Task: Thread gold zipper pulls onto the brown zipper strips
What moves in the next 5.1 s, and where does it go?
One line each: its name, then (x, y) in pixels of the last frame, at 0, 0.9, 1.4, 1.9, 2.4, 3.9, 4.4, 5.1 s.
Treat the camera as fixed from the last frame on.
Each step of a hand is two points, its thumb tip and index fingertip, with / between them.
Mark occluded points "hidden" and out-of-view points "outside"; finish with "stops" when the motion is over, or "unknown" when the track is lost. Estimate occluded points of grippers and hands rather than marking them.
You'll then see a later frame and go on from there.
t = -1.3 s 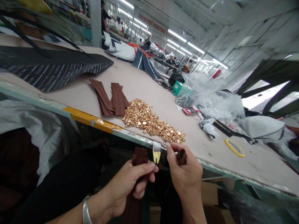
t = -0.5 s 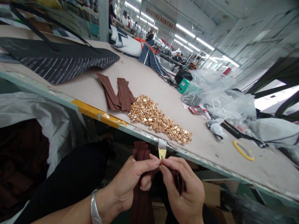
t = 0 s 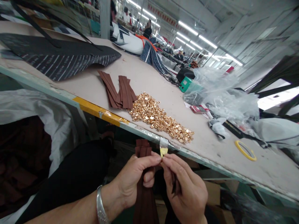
bunch of brown zipper strips: (143, 154) (152, 169) (144, 156) (145, 156) (144, 153) (145, 151) (147, 150) (148, 148)
bunch of brown zipper strips with gold pulls: (176, 184) (187, 181) (185, 174) (186, 187) (185, 167) (180, 161) (181, 156) (177, 144)
brown zipper strip: hidden hidden (153, 182) (153, 184) (159, 189) (158, 183) (160, 181) (159, 174)
gold zipper pull: (162, 159) (164, 156) (164, 156) (164, 156) (164, 156) (164, 156) (164, 154) (165, 152)
left hand: (162, 158)/(158, 161) (173, 197)/(171, 179) (164, 158)/(156, 167) (164, 159)/(158, 165) (164, 158)/(156, 166) (164, 158)/(158, 165) (166, 154)/(160, 164) (166, 146)/(160, 159)
right hand: (168, 170)/(162, 161) (164, 175)/(163, 169) (165, 167)/(163, 170) (166, 173)/(165, 174) (172, 163)/(171, 173) (165, 159)/(166, 167) (167, 154)/(169, 163) (171, 137)/(173, 146)

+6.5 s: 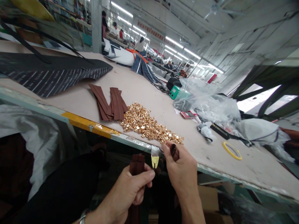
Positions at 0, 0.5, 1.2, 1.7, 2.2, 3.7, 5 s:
bunch of brown zipper strips: (137, 167) (137, 165) (140, 167) (139, 169) (145, 180) (137, 162) (140, 162)
bunch of brown zipper strips with gold pulls: (174, 152) (177, 156) (179, 184) (172, 170) (172, 186) (173, 171) (172, 164)
brown zipper strip: hidden hidden hidden hidden hidden (150, 199) (152, 193)
gold zipper pull: hidden hidden (155, 172) (153, 163) (156, 164) (156, 164) (155, 161)
left hand: (155, 169)/(152, 175) (152, 167)/(155, 178) (157, 172)/(155, 181) (156, 182)/(154, 179) (164, 208)/(164, 195) (156, 170)/(146, 175) (157, 163)/(154, 178)
right hand: (165, 146)/(166, 146) (166, 152)/(167, 153) (157, 176)/(158, 173) (156, 166)/(157, 160) (151, 182)/(154, 190) (160, 172)/(163, 178) (158, 157)/(159, 168)

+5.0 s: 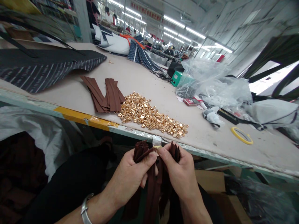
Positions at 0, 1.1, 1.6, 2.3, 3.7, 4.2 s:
bunch of brown zipper strips: (141, 152) (143, 155) (139, 154) (140, 157) (141, 160) (137, 159)
bunch of brown zipper strips with gold pulls: (174, 152) (176, 141) (173, 141) (181, 185) (175, 158) (184, 168)
gold zipper pull: hidden hidden hidden (155, 164) (155, 152) (157, 153)
left hand: (158, 153)/(156, 167) (158, 161)/(154, 166) (153, 155)/(155, 163) (157, 162)/(153, 165) (160, 172)/(152, 170) (150, 155)/(155, 170)
right hand: (160, 146)/(162, 157) (168, 134)/(165, 133) (162, 137)/(162, 136) (160, 170)/(154, 169) (158, 155)/(158, 148) (161, 164)/(160, 169)

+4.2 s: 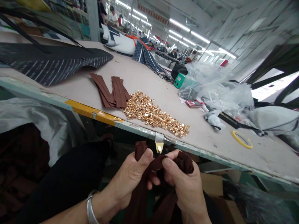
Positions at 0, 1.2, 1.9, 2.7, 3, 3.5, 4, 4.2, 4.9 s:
bunch of brown zipper strips: (141, 153) (138, 149) (141, 145) (140, 147) (142, 147) (145, 145) (142, 147) (143, 147) (144, 150)
bunch of brown zipper strips with gold pulls: (185, 163) (180, 156) (175, 152) (174, 153) (175, 153) (175, 152) (176, 154) (176, 153) (177, 151)
brown zipper strip: (146, 177) (156, 181) (155, 177) (154, 176) (155, 176) (156, 174) (154, 175) (153, 176) (156, 170)
left hand: (154, 149)/(157, 165) (158, 151)/(151, 160) (161, 151)/(155, 159) (159, 152)/(155, 159) (160, 151)/(157, 159) (161, 150)/(158, 159) stops
right hand: (163, 159)/(162, 164) (167, 155)/(168, 165) (161, 151)/(164, 161) (161, 151)/(163, 161) (161, 150)/(163, 160) (162, 148)/(163, 158) (162, 149)/(162, 161) (162, 149)/(162, 161) (162, 145)/(163, 156)

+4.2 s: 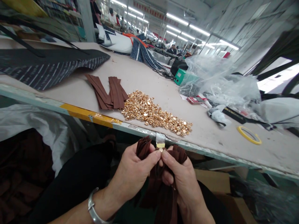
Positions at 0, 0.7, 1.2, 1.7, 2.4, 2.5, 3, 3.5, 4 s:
bunch of brown zipper strips: (143, 149) (144, 153) (145, 146) (152, 160) (146, 154) (146, 154) (145, 153) (143, 155) (141, 155)
bunch of brown zipper strips with gold pulls: (179, 154) (180, 152) (177, 131) (185, 153) (182, 137) (184, 138) (188, 139) (183, 171) (176, 176)
brown zipper strip: (155, 180) (158, 174) (160, 173) (166, 193) hidden hidden hidden hidden hidden
left hand: (162, 151)/(158, 161) (160, 151)/(157, 161) (161, 142)/(159, 153) (176, 168)/(168, 170) (163, 159)/(159, 164) (163, 159)/(159, 164) (162, 157)/(162, 166) (163, 155)/(159, 163) (160, 159)/(159, 162)
right hand: (164, 151)/(164, 163) (164, 146)/(165, 158) (168, 126)/(170, 134) (171, 146)/(169, 158) (176, 134)/(179, 140) (177, 134)/(180, 139) (176, 135)/(177, 139) (165, 162)/(161, 162) (162, 162)/(158, 157)

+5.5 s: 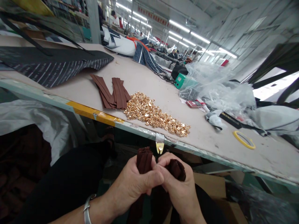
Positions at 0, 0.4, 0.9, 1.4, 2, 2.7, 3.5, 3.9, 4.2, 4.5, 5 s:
bunch of brown zipper strips: (144, 162) (144, 161) (141, 153) (140, 149) (143, 143) (143, 141) (147, 142) (150, 153) (144, 151) stops
bunch of brown zipper strips with gold pulls: (177, 170) (177, 170) (179, 182) (182, 161) (175, 153) (176, 151) (176, 130) (180, 149) (190, 142) (176, 134) (178, 139)
brown zipper strip: hidden (154, 165) (152, 173) (157, 179) (156, 177) (154, 172) (156, 172) (162, 183) hidden hidden hidden
left hand: (166, 173)/(156, 177) (163, 169)/(156, 172) (157, 152)/(153, 163) (159, 152)/(155, 162) (162, 150)/(155, 156) (162, 146)/(156, 155) (164, 141)/(159, 150) (171, 157)/(164, 163) (162, 153)/(157, 161) stops
right hand: (156, 165)/(158, 173) (157, 165)/(158, 172) (161, 170)/(158, 173) (166, 157)/(163, 164) (162, 153)/(163, 164) (163, 148)/(164, 158) (167, 127)/(169, 132) (166, 145)/(166, 155) (175, 134)/(175, 137) (168, 131)/(172, 137) (169, 135)/(169, 141)

